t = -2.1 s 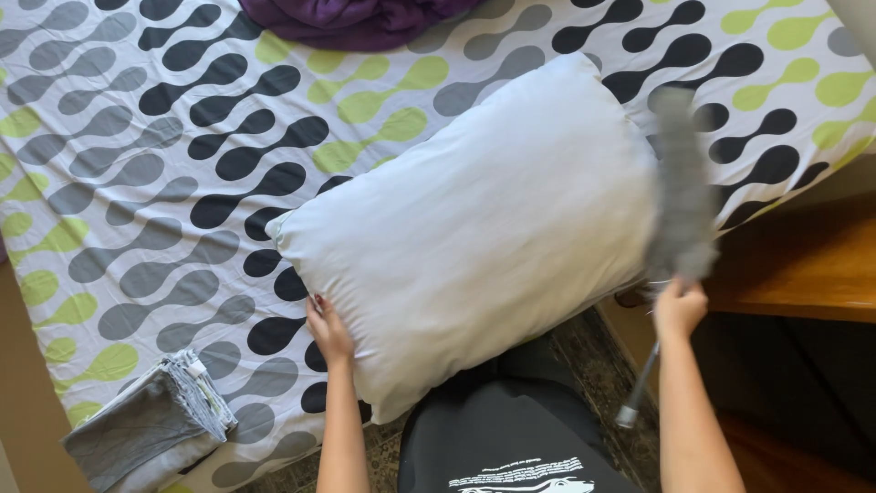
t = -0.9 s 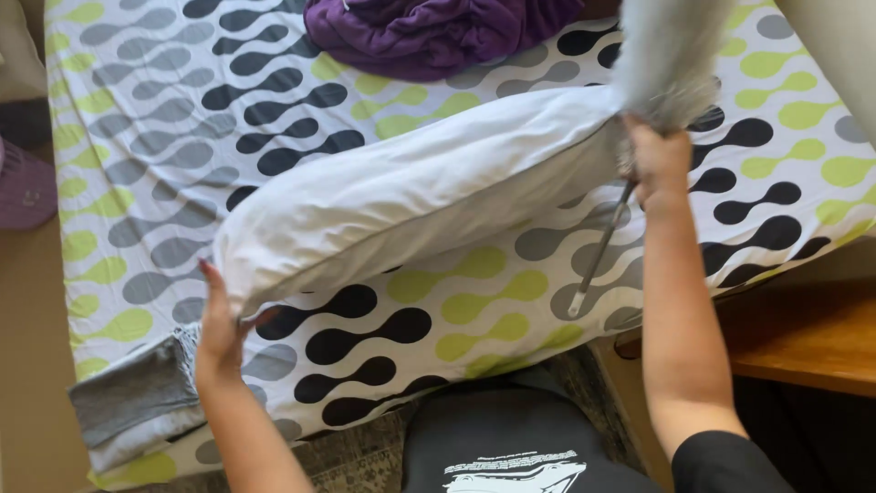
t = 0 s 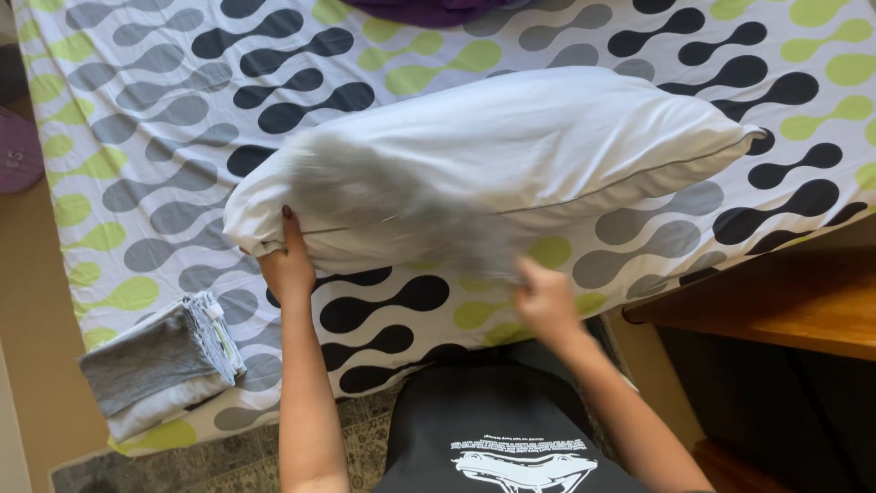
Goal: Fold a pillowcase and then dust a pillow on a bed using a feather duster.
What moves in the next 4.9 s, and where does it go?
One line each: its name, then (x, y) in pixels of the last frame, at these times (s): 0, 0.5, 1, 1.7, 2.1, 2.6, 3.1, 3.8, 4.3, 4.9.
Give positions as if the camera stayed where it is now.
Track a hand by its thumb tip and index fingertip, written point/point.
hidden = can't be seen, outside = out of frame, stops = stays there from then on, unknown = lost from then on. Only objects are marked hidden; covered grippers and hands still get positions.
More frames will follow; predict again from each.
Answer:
white pillow: (486, 164) (492, 180) (493, 191) (487, 214) (490, 235) (489, 251) (480, 243) (464, 244) (476, 236) (476, 236)
gray feather duster: (418, 219) (614, 174) (823, 264) (373, 194) (349, 353) (363, 339) (376, 264) (706, 240) (461, 307) (445, 243)
left hand: (288, 214)/(280, 219) (298, 223)/(295, 224) (303, 252)/(297, 249) (320, 327)/(321, 348) (305, 376)/(323, 373) (297, 425)/(319, 403) (268, 411)/(300, 372) (283, 328)/(252, 344) (363, 260)/(321, 248) (374, 274)/(332, 262)
right hand: (513, 287)/(513, 264) (604, 277)/(602, 269) (762, 317)/(776, 306) (455, 272)/(451, 242) (433, 376)/(405, 359) (452, 382)/(423, 356) (445, 337)/(431, 309) (667, 294)/(679, 275) (552, 334)/(532, 301) (490, 307)/(486, 272)

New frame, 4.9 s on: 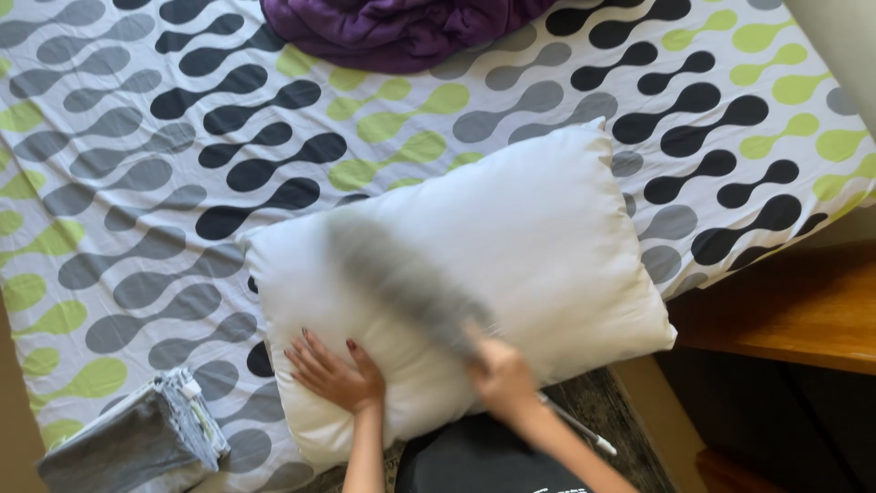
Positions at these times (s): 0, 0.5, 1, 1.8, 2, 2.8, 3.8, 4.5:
gray feather duster: (422, 299) (613, 205) (390, 304) (309, 241) (312, 248) (288, 335) (252, 380) (323, 411)
left hand: (351, 337)/(306, 329) (344, 330)/(303, 319) (342, 320)/(302, 309) (357, 325)/(336, 296) (311, 357)/(284, 312) (304, 411)/(288, 406) (283, 423)/(279, 425) (330, 478)/(310, 467)
right hand: (473, 361)/(465, 325) (640, 254)/(648, 257) (461, 362)/(444, 325) (429, 371)/(425, 322) (489, 305)/(511, 264) (520, 298)/(560, 264) (513, 301)/(546, 269) (514, 295)/(549, 267)

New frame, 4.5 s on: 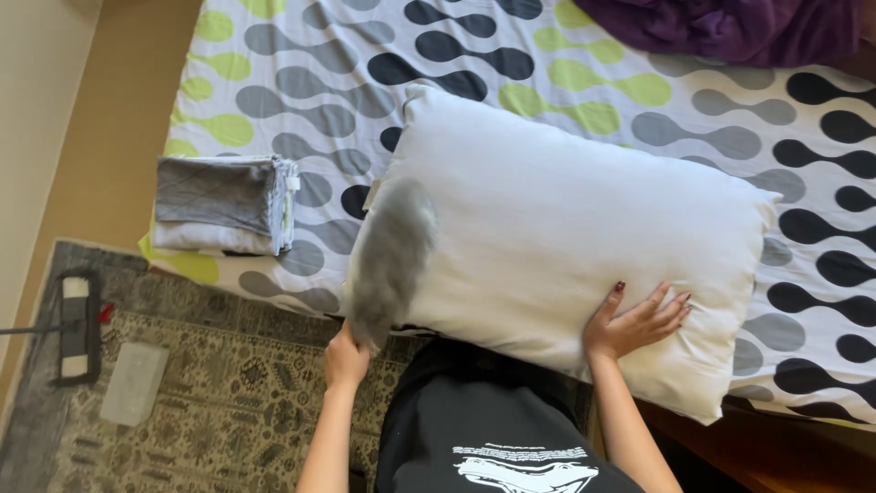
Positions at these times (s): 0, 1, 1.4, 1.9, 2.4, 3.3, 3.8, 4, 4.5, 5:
gray feather duster: (387, 274) (546, 149) (568, 183) (766, 401) (600, 310) (659, 273) (728, 252) (587, 293) (706, 250) (485, 315)
left hand: (364, 327)/(352, 308) (495, 238)/(500, 220) (481, 225)/(464, 182) (470, 221)/(459, 185) (480, 220)/(470, 185) (558, 268)/(541, 232) (575, 283)/(560, 246) (549, 289)/(533, 260) (565, 297)/(548, 263) (397, 218)/(392, 200)
right hand: (619, 286)/(668, 282) (506, 272)/(528, 242) (577, 284)/(590, 263) (720, 409)/(718, 415) (626, 386)/(637, 363) (693, 350)/(703, 329) (703, 342)/(710, 332) (671, 350)/(663, 318) (708, 319)/(716, 305) (551, 353)/(532, 314)

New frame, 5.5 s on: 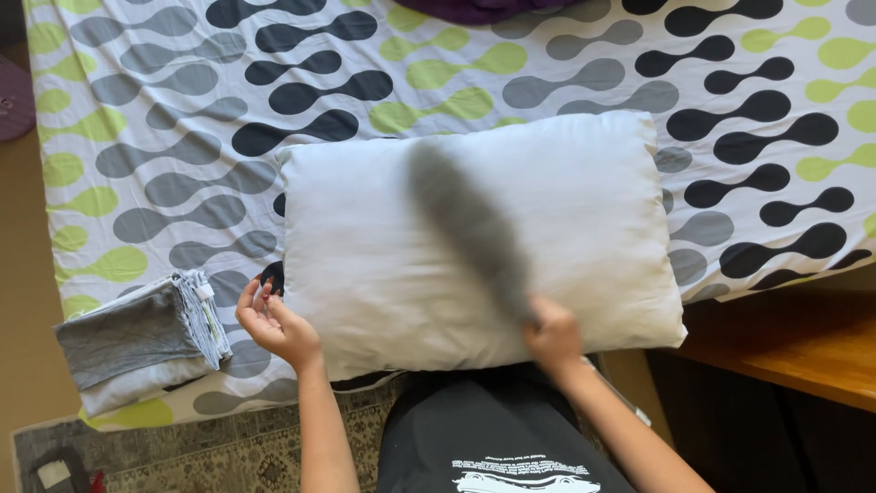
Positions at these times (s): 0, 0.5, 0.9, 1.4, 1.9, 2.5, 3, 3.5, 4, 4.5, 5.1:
white pillow: (476, 246) (476, 246) (476, 246) (476, 246) (476, 246) (463, 199) (467, 203) (461, 225) (478, 231) (456, 233) (456, 233)
gray feather duster: (479, 240) (468, 179) (365, 333) (475, 222) (446, 337) (624, 272) (759, 237) (361, 319) (358, 262) (386, 174) (353, 298)
left hand: (268, 299)/(255, 285) (261, 308)/(244, 293) (259, 332)/(241, 319) (288, 371)/(270, 359) (394, 359)/(380, 342) (420, 299)/(402, 312) (347, 311)/(347, 309) (263, 354)/(283, 329) (296, 338)/(311, 341) (293, 358)/(308, 347) (282, 397)/(321, 370)
right hand: (535, 317)/(528, 292) (545, 264)/(536, 232) (445, 356)/(417, 336) (543, 290)/(533, 256) (523, 363)/(498, 338) (627, 341)/(627, 328) (714, 282)/(722, 276) (444, 331)/(428, 316) (431, 317)/(413, 301) (430, 254)/(435, 241) (436, 309)/(413, 288)

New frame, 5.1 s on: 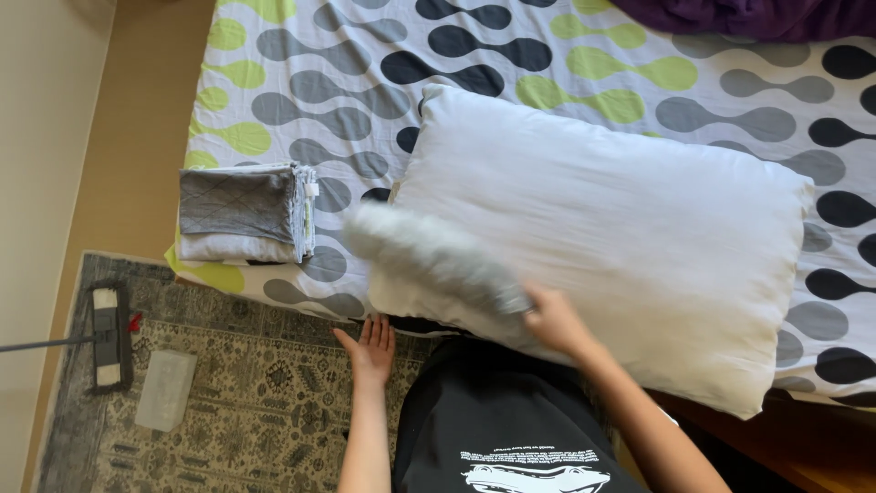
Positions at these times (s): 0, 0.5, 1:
gray feather duster: (452, 267) (585, 206) (812, 328)
left hand: (333, 330)/(369, 318) (398, 239)/(351, 223) (471, 225)/(424, 200)
right hand: (529, 309)/(514, 280) (604, 293)/(605, 283) (746, 373)/(780, 364)

